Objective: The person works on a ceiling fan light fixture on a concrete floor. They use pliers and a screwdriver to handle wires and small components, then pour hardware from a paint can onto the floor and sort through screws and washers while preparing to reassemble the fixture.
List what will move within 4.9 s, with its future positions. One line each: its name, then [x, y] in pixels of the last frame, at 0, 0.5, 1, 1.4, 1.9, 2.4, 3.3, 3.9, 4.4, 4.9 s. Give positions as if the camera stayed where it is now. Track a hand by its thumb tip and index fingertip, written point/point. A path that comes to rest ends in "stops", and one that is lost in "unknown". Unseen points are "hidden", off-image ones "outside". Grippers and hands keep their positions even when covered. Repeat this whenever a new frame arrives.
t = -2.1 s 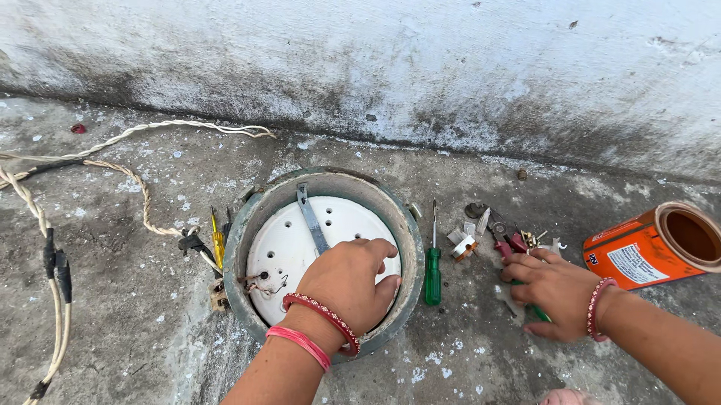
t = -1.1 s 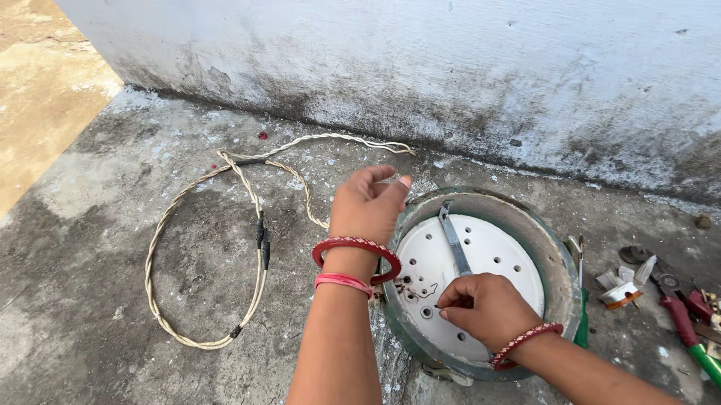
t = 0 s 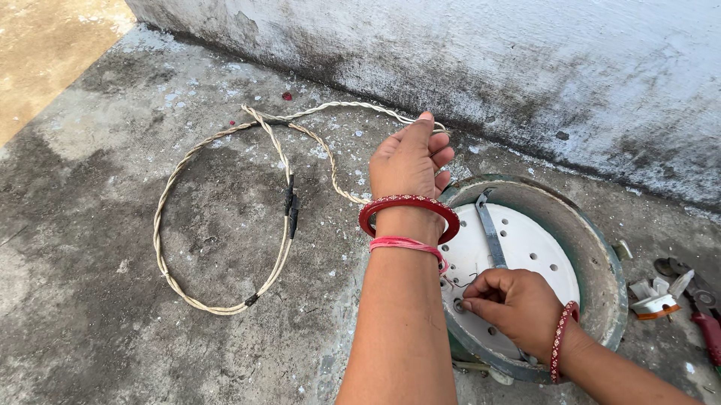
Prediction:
small dark screw: [460, 303] [456, 303] [455, 298] hidden hidden hidden hidden hidden [456, 304] [480, 278]
left hand: [427, 113]/[431, 125] [431, 114]/[433, 126] [433, 112]/[434, 125] [433, 112]/[434, 125] [434, 112]/[435, 126] [434, 114]/[435, 128] [434, 113]/[435, 127] [432, 114]/[434, 126] [432, 114]/[435, 128] [442, 114]/[442, 128]
right hand: [465, 304]/[468, 304] [462, 303]/[466, 304] [460, 298]/[464, 299] [462, 298]/[462, 298] [457, 301]/[460, 301] [452, 301]/[456, 303] [453, 300]/[456, 305] [462, 304]/[455, 297] [465, 312]/[452, 297] [488, 279]/[487, 278]

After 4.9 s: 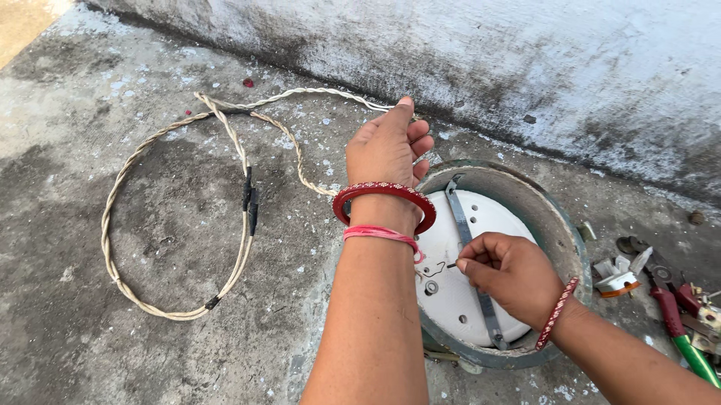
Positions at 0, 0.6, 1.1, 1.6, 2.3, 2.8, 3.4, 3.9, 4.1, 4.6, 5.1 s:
red and green handled pliers: [673, 297] [673, 297] [673, 297] [673, 297] [673, 297] [696, 308] outside [675, 297] stops
small dark screw: [452, 266] hidden hidden hidden hidden outside hidden hidden hidden hidden hidden
silver flat washer: [430, 287] [430, 287] [432, 285] [706, 287] outside outside outside hidden hidden hidden hidden
left hand: [408, 98]/[409, 113] [434, 102]/[435, 114] [432, 104]/[432, 114] [614, 213]/[594, 214] [657, 246]/[642, 247] [707, 271]/outside [660, 278]/[664, 280] [657, 302]/[640, 291] [676, 340]/[660, 310] [627, 322]/[633, 324] [623, 332]/[615, 325]
right hand: [460, 266]/[459, 265] [447, 291]/[441, 271] [433, 290]/[437, 284] [670, 290]/[676, 292] outside outside outside [700, 327]/[676, 314] outside outside outside

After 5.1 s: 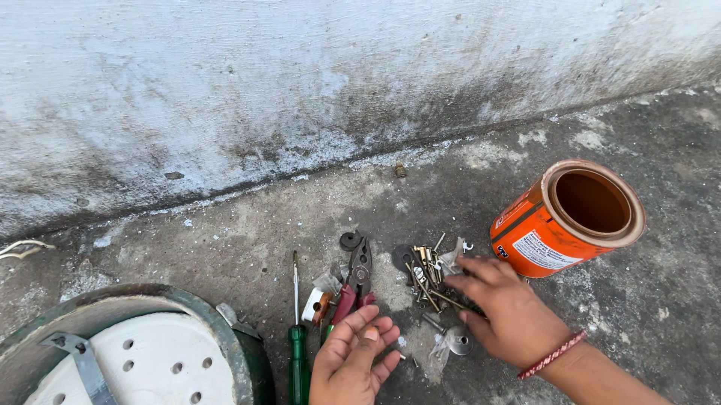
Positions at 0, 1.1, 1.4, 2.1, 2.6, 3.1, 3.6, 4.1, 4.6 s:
small dark screw: hidden [359, 322] [359, 324] [362, 325] [362, 325] [381, 321] [381, 325] [381, 329] [381, 333]
small shiny metal knob: hidden hidden hidden hidden hidden [414, 296] [410, 327] [480, 277] [473, 247]
left hand: [372, 326]/[375, 313] [352, 331]/[358, 308] [351, 328]/[358, 309] [348, 326]/[357, 307] [348, 324]/[358, 307] [383, 328]/[382, 313] [408, 338]/[402, 326] [363, 325]/[375, 316] [374, 335]/[376, 317]
right hand: [467, 315]/[447, 273] [496, 310]/[483, 271] [478, 320]/[461, 283] [508, 317]/[495, 280] [423, 285]/[414, 266] [434, 292]/[420, 287] [428, 329]/[416, 320] [493, 283]/[489, 273] [507, 314]/[493, 283]

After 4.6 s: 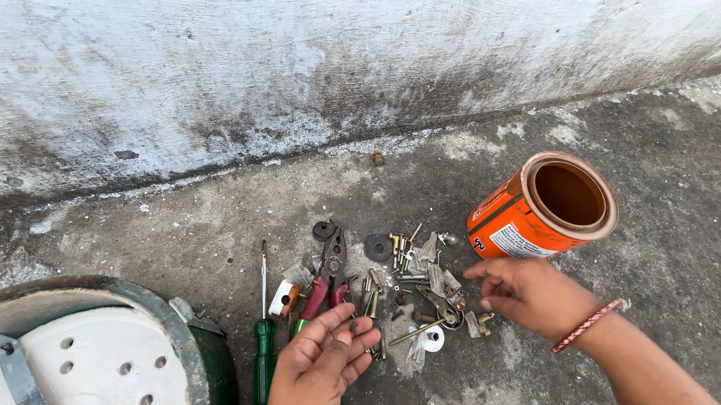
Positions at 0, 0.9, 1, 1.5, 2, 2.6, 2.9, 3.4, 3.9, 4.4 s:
small dark screw: [353, 326] [351, 327] [352, 327] [351, 329] [350, 330] [349, 328] [351, 330] [354, 337] [358, 347] hidden
perforated round metal disc: [456, 301] [465, 285] [465, 284] hidden hidden hidden [472, 263] stops
dark metal bearing ring: [449, 317] [449, 317] [449, 317] [449, 317] [465, 303] [465, 305] [465, 305] [465, 306] hidden hidden
left hand: [345, 329]/[348, 311] [340, 327]/[348, 313] [340, 327]/[348, 313] [340, 326]/[346, 314] [336, 321]/[343, 310] [334, 328]/[337, 313] [339, 327]/[342, 312] [340, 325]/[345, 314] [345, 329]/[356, 323] [369, 337]/[380, 332]
right hand: [480, 306]/[466, 275] [479, 269]/[450, 271] [478, 272]/[451, 269] [447, 313]/[429, 275] [465, 318]/[458, 296] [449, 301]/[432, 280] [422, 308]/[408, 291] [437, 278]/[434, 275] [448, 284]/[436, 290] [437, 307]/[428, 295]

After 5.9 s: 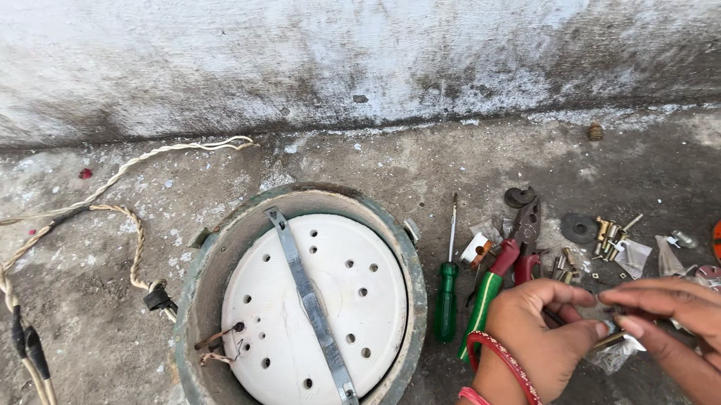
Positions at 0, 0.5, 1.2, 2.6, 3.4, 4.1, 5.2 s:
red and green handled pliers: [518, 253] [518, 253] [518, 253] [518, 253] [641, 282] [672, 344] [672, 344]
dark metal bearing ring: hidden hidden hidden [656, 280] [679, 275] [699, 271] [699, 271]
left hand: [606, 330]/[593, 306] [513, 296]/[517, 276] [510, 282]/[518, 281] [480, 264]/[482, 257] [477, 253]/[478, 237] [478, 253]/[478, 236] [481, 261]/[491, 244]
right hand: [626, 321]/[613, 292] [680, 308]/[684, 269] [634, 308]/[643, 247] [643, 296]/[642, 247] [688, 356]/[653, 330] [558, 290]/[536, 244] [562, 349]/[524, 310]

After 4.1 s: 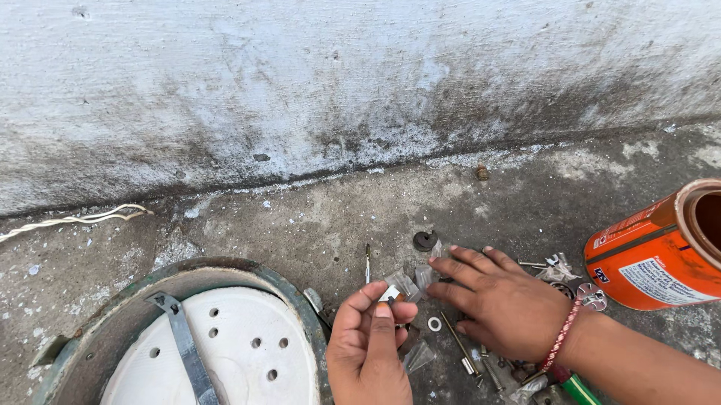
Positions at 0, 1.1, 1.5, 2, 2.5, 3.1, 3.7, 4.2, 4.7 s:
red and green handled pliers: [552, 366] [552, 366] [552, 366] [576, 332] [575, 331] [576, 320] stops
orange and white plug: [392, 297] [392, 297] [392, 297] [392, 297] [392, 297] [392, 297] [392, 297] [451, 310] [466, 335]
left hand: [382, 307]/[382, 289] [387, 314]/[396, 293] [384, 316]/[396, 299] [395, 317]/[395, 304] [382, 313]/[408, 304] [399, 326]/[394, 321] [399, 338]/[374, 312] [407, 340]/[378, 320] [427, 331]/[443, 330]
right hand: [461, 328]/[436, 287] [470, 388]/[433, 354] [521, 345]/[511, 325] [570, 329]/[565, 324] [558, 338]/[548, 316] [525, 349]/[504, 313] [549, 332]/[537, 309] [483, 341]/[454, 298] [483, 361]/[466, 306]

